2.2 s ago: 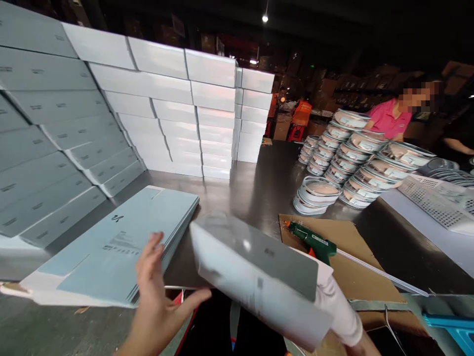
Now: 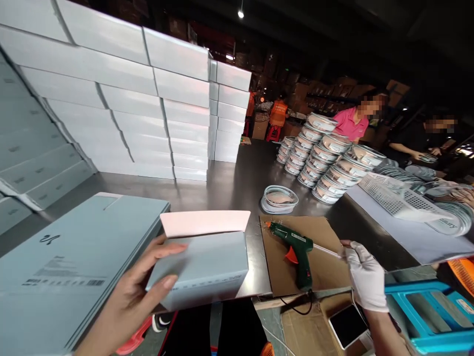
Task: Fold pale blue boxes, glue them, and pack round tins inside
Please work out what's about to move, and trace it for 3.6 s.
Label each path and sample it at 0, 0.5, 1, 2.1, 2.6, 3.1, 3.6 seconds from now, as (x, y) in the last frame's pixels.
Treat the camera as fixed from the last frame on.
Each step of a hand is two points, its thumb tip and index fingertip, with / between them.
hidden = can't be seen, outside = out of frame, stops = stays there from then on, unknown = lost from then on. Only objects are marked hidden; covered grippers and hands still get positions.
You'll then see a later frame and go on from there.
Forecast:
green hot glue gun: (294, 243) (294, 243) (293, 241) (258, 256) (272, 249) (283, 242) (293, 236)
pale blue box: (204, 265) (201, 265) (201, 264) (230, 251) (223, 260) (224, 254) (224, 258)
left hand: (170, 262)/(181, 252) (173, 263)/(182, 247) (180, 267)/(185, 251) (224, 258)/(224, 233) (215, 256)/(213, 232) (200, 271)/(211, 245) (204, 272)/(197, 239)

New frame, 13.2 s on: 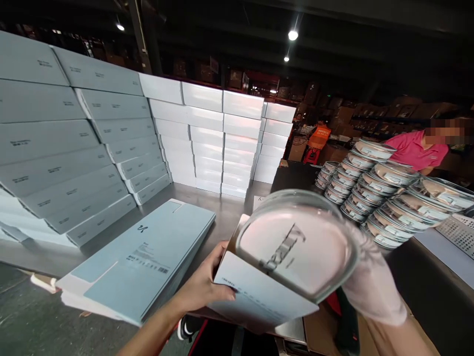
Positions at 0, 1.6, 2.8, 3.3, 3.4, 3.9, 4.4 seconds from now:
green hot glue gun: (347, 321) (347, 321) (318, 299) (377, 300) (359, 279) (347, 299) (347, 299)
pale blue box: (259, 297) (257, 286) (268, 284) (268, 278) (264, 276) (261, 275) (255, 280)
left hand: (241, 300)/(242, 251) (233, 297)/(242, 263) (265, 290)/(264, 257) (250, 280)/(253, 251) (244, 281)/(251, 250) (239, 286)/(251, 259) (244, 283)/(255, 281)
right hand: (330, 228)/(310, 209) (353, 309)/(361, 323) (300, 306)/(303, 312) (357, 307)/(339, 306) (350, 287)/(340, 287) (308, 288)/(321, 231) (279, 293)/(267, 277)

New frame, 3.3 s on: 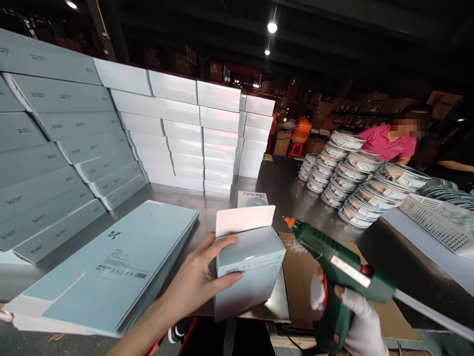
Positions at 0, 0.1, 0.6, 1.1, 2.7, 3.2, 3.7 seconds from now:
green hot glue gun: (341, 269) (330, 254) (315, 272) stops
pale blue box: (248, 265) (244, 263) (242, 263) (238, 269) (253, 197) stops
pale blue box: (122, 259) (122, 259) (122, 259) (122, 259) (178, 286) (229, 321) (241, 262)
left hand: (234, 270)/(236, 242) (227, 272)/(233, 242) (223, 277)/(234, 250) (226, 273)/(237, 270) (113, 282)/(90, 290) (195, 342)/(212, 286) (190, 248)/(205, 233)
right hand: (329, 279)/(315, 281) (325, 264)/(318, 265) (287, 269)/(299, 217) (261, 278)/(247, 264) (238, 272)/(242, 253) (266, 287)/(278, 247) (278, 265)/(283, 228)

